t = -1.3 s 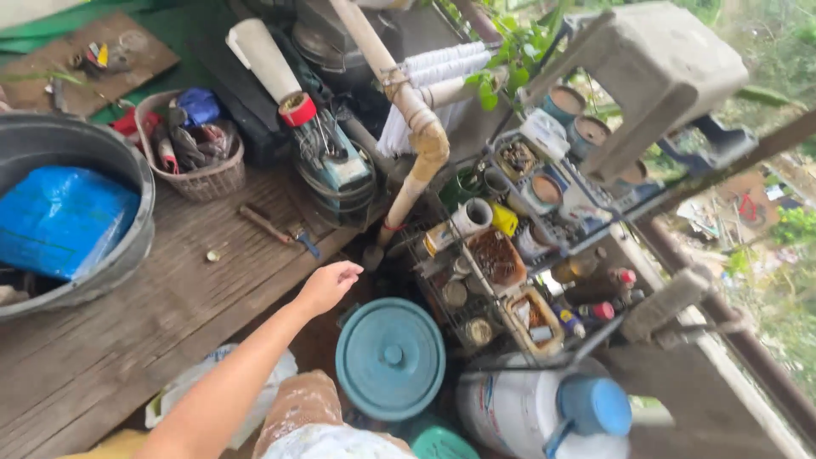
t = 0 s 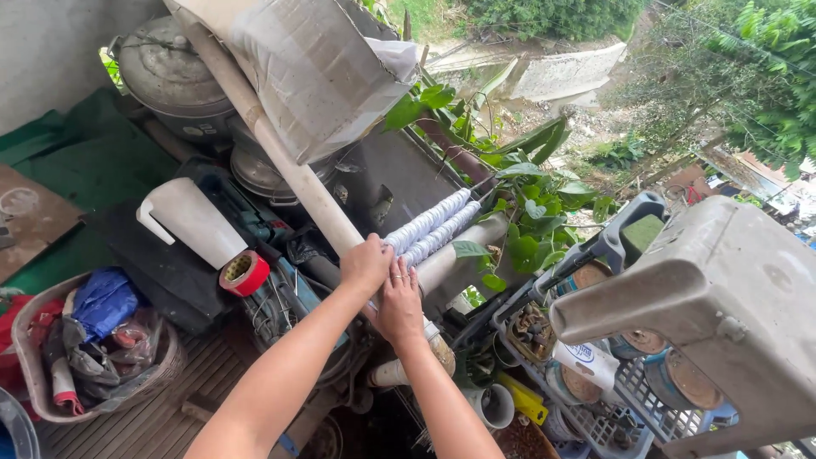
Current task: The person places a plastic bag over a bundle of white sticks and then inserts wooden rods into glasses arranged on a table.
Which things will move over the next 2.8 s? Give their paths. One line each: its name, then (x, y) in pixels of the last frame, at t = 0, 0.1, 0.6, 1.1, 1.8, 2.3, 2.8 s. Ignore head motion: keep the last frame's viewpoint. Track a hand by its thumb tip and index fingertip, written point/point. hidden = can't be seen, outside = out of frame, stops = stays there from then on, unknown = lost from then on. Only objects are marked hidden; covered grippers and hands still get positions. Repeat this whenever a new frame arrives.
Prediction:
rod with white fabric strips: (425, 223) (418, 219) (405, 227) outside hidden hidden hidden
left hand: (388, 248)/(377, 250) (383, 246)/(372, 250) (358, 242)/(342, 258) (256, 417)/(232, 429) unknown
right hand: (358, 306)/(382, 262) (354, 303)/(384, 262) (352, 303)/(384, 264) (379, 392)/(408, 345) outside outside unknown

